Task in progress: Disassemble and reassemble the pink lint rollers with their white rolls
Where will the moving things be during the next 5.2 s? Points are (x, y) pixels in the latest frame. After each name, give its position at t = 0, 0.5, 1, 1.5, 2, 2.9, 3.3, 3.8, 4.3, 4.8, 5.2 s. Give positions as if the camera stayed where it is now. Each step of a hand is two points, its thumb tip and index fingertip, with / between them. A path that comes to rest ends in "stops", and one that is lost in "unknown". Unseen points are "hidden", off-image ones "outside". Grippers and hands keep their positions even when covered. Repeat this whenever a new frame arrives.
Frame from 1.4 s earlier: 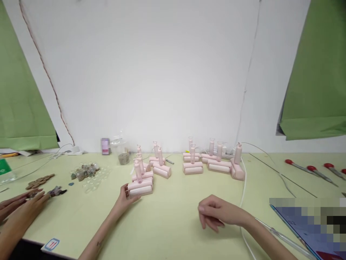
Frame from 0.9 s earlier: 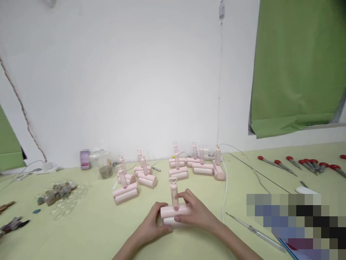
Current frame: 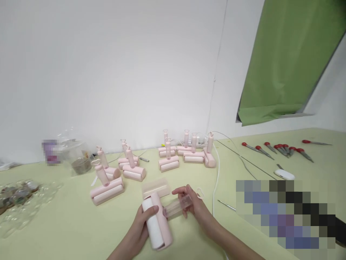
clear-handled screwdriver: (229, 207) (229, 207) (229, 207) (229, 207) (229, 207) hidden hidden (162, 212) (159, 211) (182, 184) (203, 173)
pink lint roller frame: (162, 218) (157, 226) (160, 221) (170, 223) (170, 222) (163, 223) (156, 214) (149, 195) (155, 194) (178, 213) (187, 175)
white lint roll: (153, 225) (146, 231) (150, 225) (160, 232) (160, 229) (152, 228) (145, 218) (141, 208) (144, 208) (170, 202) (151, 202)
translucent pink roller handle: (177, 207) (176, 214) (177, 210) (177, 217) (182, 193) (187, 169) stops
pink handle cap with loop: (198, 194) (193, 205) (196, 183) (184, 165) stops
left hand: (158, 205)/(157, 203) (157, 206)/(156, 212) (158, 203)/(158, 207) (162, 217)/(169, 212) (164, 217)/(171, 228) (159, 207)/(160, 208) (155, 202)/(150, 197) (154, 204)/(150, 201) (157, 204)/(149, 200) (179, 196)/(172, 192) (158, 187)/(151, 183)
right hand: (184, 187)/(173, 196) (186, 197)/(178, 213) (193, 189)/(195, 175) (167, 218)/(175, 223) (176, 220)/(181, 226) (215, 186)/(208, 186) unknown

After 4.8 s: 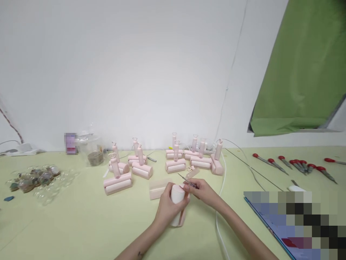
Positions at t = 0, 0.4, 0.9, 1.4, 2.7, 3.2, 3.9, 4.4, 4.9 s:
clear-handled screwdriver: (189, 183) (209, 177) (176, 193) (178, 194) (290, 191) (242, 184) (214, 180) (191, 191) (192, 211)
pink lint roller frame: (182, 211) (192, 178) stops
white lint roll: (177, 199) (159, 196) (155, 185) (155, 189) (163, 179) (138, 197) (106, 208) stops
translucent roller cover: (158, 189) (158, 189) (158, 189) (158, 189) (158, 189) (142, 205) (110, 215) stops
pink lint roller frame: (118, 181) (118, 181) (118, 181) (118, 181) (118, 181) (118, 181) (129, 170) (159, 219) (156, 208)
white lint roll: (118, 186) (118, 186) (118, 186) (118, 186) (118, 186) (118, 186) hidden hidden (149, 211)
translucent roller cover: (119, 191) (119, 191) (119, 191) (119, 191) (119, 191) (119, 191) hidden hidden (145, 218)
translucent pink roller handle: (115, 169) (115, 169) (115, 169) (115, 169) (115, 169) (115, 169) (138, 164) (167, 192) (170, 194)
pink handle cap with loop: (113, 159) (113, 159) (113, 159) (113, 159) (113, 159) (113, 159) (142, 159) (171, 183) (199, 211)
left hand: (185, 196)/(178, 191) (165, 184)/(158, 181) (159, 188)/(156, 178) (159, 191)/(157, 181) (166, 181)/(166, 169) (135, 206)/(138, 193) (149, 160)/(146, 164) (174, 182)/(168, 191) (184, 213)/(186, 218)
right hand: (183, 185)/(187, 192) (205, 173)/(208, 172) (175, 195)/(172, 196) (177, 192)/(176, 195) (255, 197)/(251, 222) unknown

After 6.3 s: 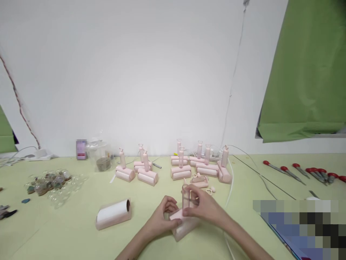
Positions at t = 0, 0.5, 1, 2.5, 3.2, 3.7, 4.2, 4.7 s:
clear-handled screwdriver: (195, 201) (214, 179) (201, 206) (188, 202) (195, 199) (210, 182) (207, 182) (185, 204)
pink lint roller frame: (183, 217) (188, 196) (180, 216) (171, 186) (183, 185) (209, 176) (200, 190) (202, 191)
white lint roll: (186, 227) (182, 192) (169, 216) (164, 198) (173, 195) (198, 175) (180, 179) (163, 200)
translucent roller cover: (187, 232) (169, 199) (185, 200) stops
translucent pink roller handle: (186, 200) (206, 183) (199, 211) (217, 187) stops
left hand: (180, 227)/(176, 206) (167, 201)/(154, 182) (180, 208)/(179, 215) (170, 202)/(166, 197) (180, 200)/(174, 194) (204, 180)/(195, 175) (187, 184)/(177, 175) (166, 203)/(162, 191)
right hand: (183, 206)/(186, 194) (204, 176)/(202, 178) (189, 203)/(195, 213) (189, 200)/(185, 212) (191, 195)/(185, 181) (208, 175)/(207, 168) (203, 180)/(201, 183) (186, 202)/(182, 212)

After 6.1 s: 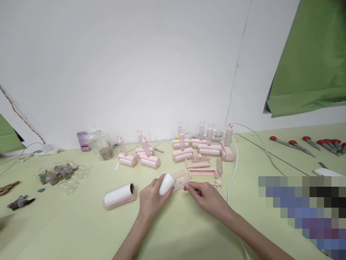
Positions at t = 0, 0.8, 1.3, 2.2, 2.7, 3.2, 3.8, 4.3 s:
clear-handled screwdriver: (190, 188) (201, 178) (198, 151) (218, 175) (258, 189) hidden (182, 158) (181, 163)
white lint roll: (166, 184) (167, 182) (179, 171) (179, 179) (129, 177) (123, 178) stops
translucent roller cover: (180, 181) (180, 181) (180, 181) (183, 185) (130, 183) (128, 184) stops
pink lint roller frame: (150, 160) (150, 160) (150, 160) (150, 160) (150, 160) (157, 160) (172, 172) (174, 175)
white lint roll: (149, 164) (149, 164) (149, 164) (149, 164) (149, 164) (156, 165) hidden hidden
translucent roller cover: (149, 167) (149, 167) (149, 167) (149, 167) (149, 167) (156, 168) hidden hidden
translucent pink roller handle: (146, 148) (146, 148) (146, 148) (146, 148) (146, 148) (154, 149) (168, 167) (174, 173)
pink handle cap with loop: (144, 139) (144, 139) (144, 139) (144, 139) (144, 139) (153, 139) (170, 158) hidden
left hand: (169, 187)/(165, 176) (169, 184)/(165, 173) (183, 175)/(179, 163) (176, 184)/(175, 169) (127, 178)/(130, 169) (156, 156)/(154, 151) (172, 168)/(172, 167) (175, 176)/(178, 169)
right hand: (187, 185)/(190, 199) (198, 174)/(198, 184) (199, 150)/(198, 151) (239, 146)/(230, 166) unknown

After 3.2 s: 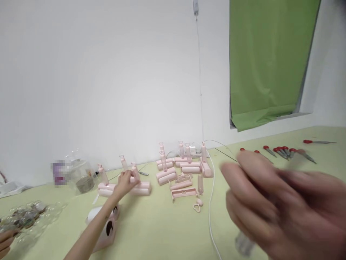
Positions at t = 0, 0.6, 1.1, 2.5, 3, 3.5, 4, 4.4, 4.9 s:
clear-handled screwdriver: (249, 235) (160, 182) (161, 187) (164, 183) (158, 196) (179, 178) (178, 216) (186, 177) (177, 175)
pink lint roller frame: (140, 186) (153, 198) (156, 202) (154, 207) (152, 207) (152, 198) (161, 233) (165, 237) (162, 230)
white lint roll: (139, 192) hidden hidden (156, 215) (153, 215) (145, 197) (152, 240) (158, 242) (155, 236)
translucent roller cover: (139, 195) hidden hidden (157, 219) (154, 219) (146, 211) stops
translucent pink roller handle: (136, 175) (148, 193) (154, 199) (152, 194) (153, 192) (170, 182) (181, 212) (183, 177) (179, 180)
pink handle cap with loop: (134, 165) (146, 185) hidden hidden hidden hidden hidden hidden hidden
left hand: (139, 181)/(137, 176) (153, 194)/(154, 192) (157, 202)/(160, 194) (154, 216)/(146, 201) (152, 215)/(145, 202) (133, 200)/(136, 194) (162, 222)/(164, 221) (162, 219)/(163, 221) (159, 218)/(160, 213)
right hand: (248, 159)/(244, 184) (157, 183)/(157, 184) (156, 186)/(166, 195) (158, 195)/(160, 183) (152, 195)/(157, 198) (170, 182)/(169, 180) (168, 213)/(172, 225) (178, 179)/(181, 181) (176, 177)/(178, 178)

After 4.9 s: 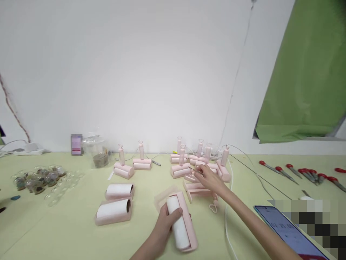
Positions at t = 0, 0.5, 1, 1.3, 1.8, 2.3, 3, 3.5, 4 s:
clear-handled screwdriver: (197, 171) (186, 207) (195, 209) (193, 209) (194, 210) (191, 204) (203, 193) (186, 201) (197, 188)
pink lint roller frame: (187, 220) (173, 192) (175, 194) (177, 193) (182, 212) (192, 234) (207, 220) (217, 208) (217, 208)
white lint roll: (178, 223) (167, 201) (169, 204) (170, 204) (171, 214) (179, 228) (165, 199) (162, 195) (161, 194)
left hand: (183, 208)/(180, 204) (177, 203)/(173, 197) (174, 206)/(172, 198) (177, 204)/(171, 200) (182, 204)/(173, 202) (192, 216)/(181, 210) (172, 198)/(163, 188) (165, 196)/(162, 185) (166, 195)/(160, 184)
right hand: (196, 173)/(197, 175) (186, 209)/(179, 216) (189, 208)/(182, 206) (189, 205)/(183, 189) (186, 205)/(181, 190) (192, 203)/(186, 203) (204, 193)/(202, 189) (188, 204)/(179, 206) (197, 186)/(192, 187)

